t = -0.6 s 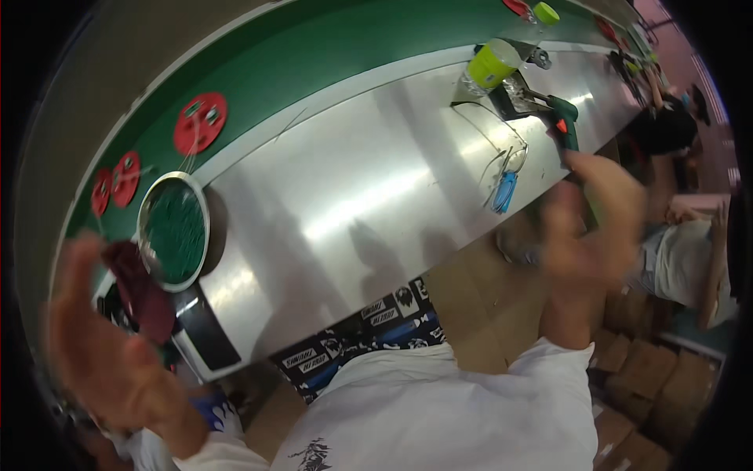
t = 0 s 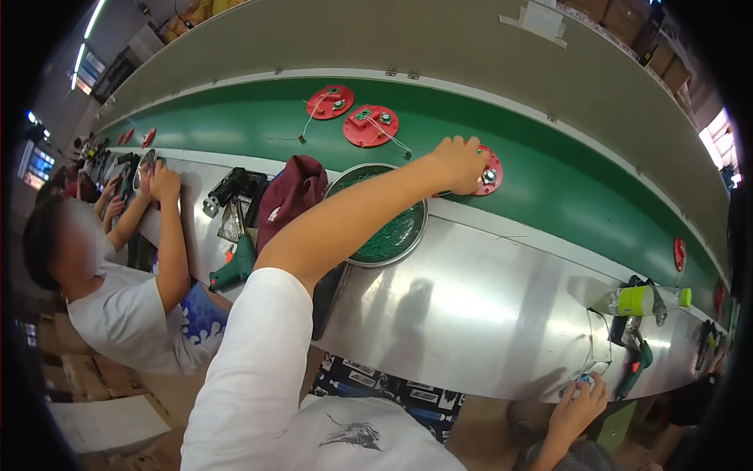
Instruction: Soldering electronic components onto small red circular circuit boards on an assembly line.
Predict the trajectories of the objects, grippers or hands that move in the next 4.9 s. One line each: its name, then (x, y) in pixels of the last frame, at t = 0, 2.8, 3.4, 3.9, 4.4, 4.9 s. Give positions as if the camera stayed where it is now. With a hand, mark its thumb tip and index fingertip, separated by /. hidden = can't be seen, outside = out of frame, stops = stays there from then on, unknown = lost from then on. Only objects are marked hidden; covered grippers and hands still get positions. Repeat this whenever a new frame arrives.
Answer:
red round circuit board base: (481, 172) (587, 328) (587, 328) (529, 311) stops
red round circuit board base: (371, 125) (545, 190) (485, 243) (497, 257) stops
red round circuit board base: (331, 101) (331, 101) (455, 150) (446, 264) (446, 255) (446, 255)
red round circuit board base: hidden (397, 111) (466, 146) (456, 249) (449, 283) (453, 260)
left hand: (477, 186)/(480, 162) (401, 111)/(381, 104) (464, 145)/(454, 118) (453, 237)/(457, 201) (418, 296)/(422, 274) (459, 280)/(453, 236)
right hand: (577, 390)/(584, 389) (551, 197)/(558, 176) (491, 255)/(506, 228) (519, 307)/(542, 285) (542, 334)/(562, 319) (498, 259)/(499, 241)

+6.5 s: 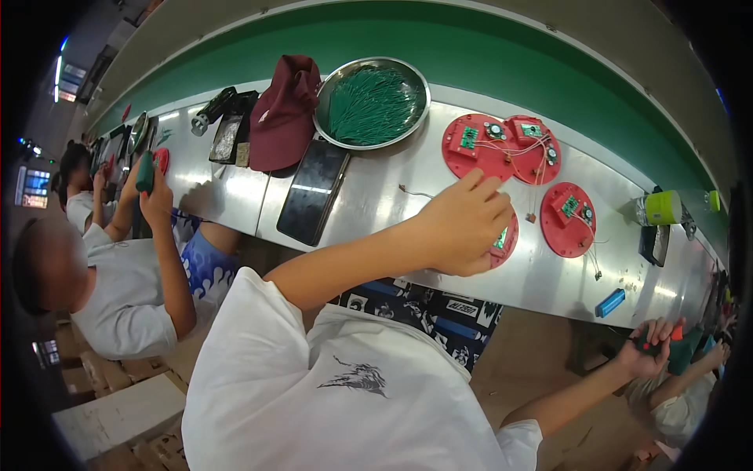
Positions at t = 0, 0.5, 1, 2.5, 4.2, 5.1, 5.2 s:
green soldering gun: (680, 349) (614, 298) (617, 287) hidden (569, 327) (581, 333) (577, 332)
short green wire: hidden hidden hidden (402, 73) (486, 223) stops
left hand: (487, 251)/(509, 214) (392, 111)/(385, 109) (382, 104)/(383, 96) (403, 80)/(411, 76) (473, 223)/(475, 221) stops
right hand: (665, 340)/(678, 315) (578, 287)/(596, 257) (581, 290)/(580, 263) (604, 272)/(601, 252) (532, 333)/(542, 303) (544, 338)/(560, 300) (541, 337)/(557, 300)

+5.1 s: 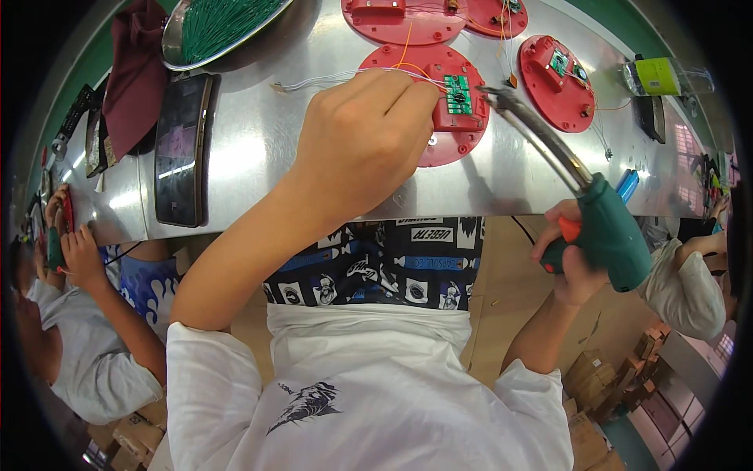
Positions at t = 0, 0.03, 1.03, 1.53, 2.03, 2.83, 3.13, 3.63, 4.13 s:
red round circuit board base: (424, 104) (424, 104) (424, 104) (424, 104) (424, 104) (424, 104) (424, 104) (424, 104) (441, 112)
green soldering gun: (609, 233) (605, 233) (622, 238) (627, 226) (612, 236) (589, 223) (610, 224) (656, 218) (657, 171)
left hand: (420, 110)/(427, 97) (419, 109)/(427, 97) (423, 111)/(422, 107) (439, 121)/(437, 109) (375, 91)/(380, 77) (423, 110)/(430, 101) (425, 110)/(430, 100) (424, 111)/(429, 102) (451, 140)/(469, 71)
right hand: (573, 253)/(575, 194) (569, 253)/(572, 194) (589, 250)/(588, 200) (597, 234)/(595, 194) (571, 245)/(576, 191) (553, 246)/(558, 199) (574, 244)/(579, 189) (625, 223)/(621, 179) (641, 176)/(622, 139)

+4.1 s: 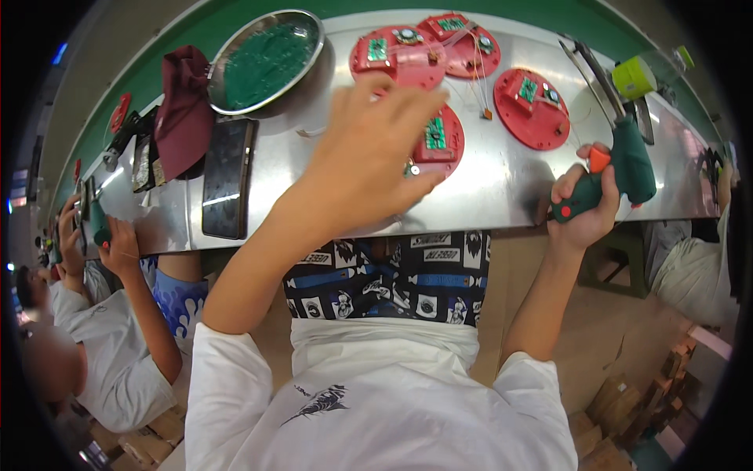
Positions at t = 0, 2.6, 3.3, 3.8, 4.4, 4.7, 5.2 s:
red round circuit board base: (412, 144) (33, 311) stops
left hand: (432, 165)/(436, 110) (402, 130)/(400, 117) (401, 127)/(397, 121) (403, 124)/(398, 123) (405, 119)/(402, 114) (399, 124)/(397, 117) (328, 43)/(320, 38)
right hand: (614, 171)/(592, 142) (621, 149)/(600, 140) (616, 144)/(598, 137) (617, 142)/(599, 135) (630, 172)/(611, 173) (630, 177)/(610, 177) (615, 146)/(597, 136)

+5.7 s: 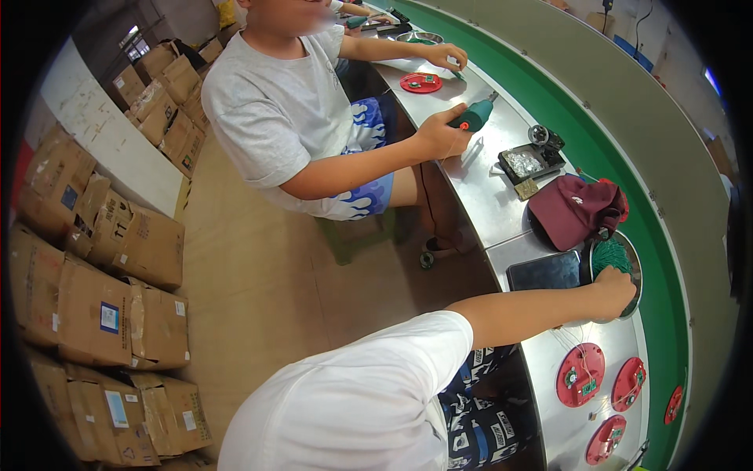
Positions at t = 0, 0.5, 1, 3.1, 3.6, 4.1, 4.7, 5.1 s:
red round circuit board base: (615, 200) (615, 200) (615, 200) (615, 200) (615, 200) (654, 318) (636, 369) (623, 370)
left hand: (609, 310)/(614, 301) (615, 311)/(617, 302) (611, 309)/(614, 300) (630, 304)/(630, 303) (619, 346)/(620, 341) (659, 288)/(655, 284) (643, 351)/(645, 345) (585, 374)/(588, 372)
right hand: outside outside outside outside outside outside outside outside/(567, 465)

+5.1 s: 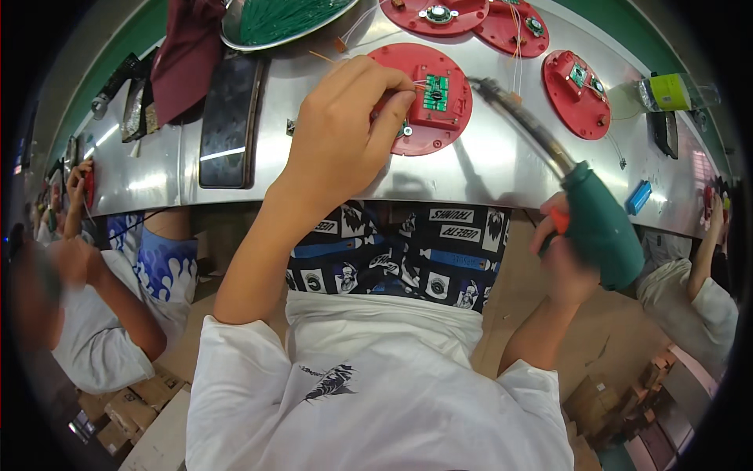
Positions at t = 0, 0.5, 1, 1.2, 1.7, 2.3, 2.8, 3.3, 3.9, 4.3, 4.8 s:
green soldering gun: (599, 226) (575, 221) (586, 209) (612, 224) (601, 232) (577, 224) (576, 219) (575, 221) (582, 230) (588, 232) (596, 238)
right hand: (559, 241)/(572, 185) (530, 237)/(539, 192) (547, 233)/(554, 184) (565, 239)/(570, 191) (559, 244)/(569, 191) (533, 242)/(544, 189) (533, 239)/(541, 191) (533, 240)/(544, 192) (536, 253)/(550, 198) (547, 242)/(556, 199) (553, 250)/(566, 202)

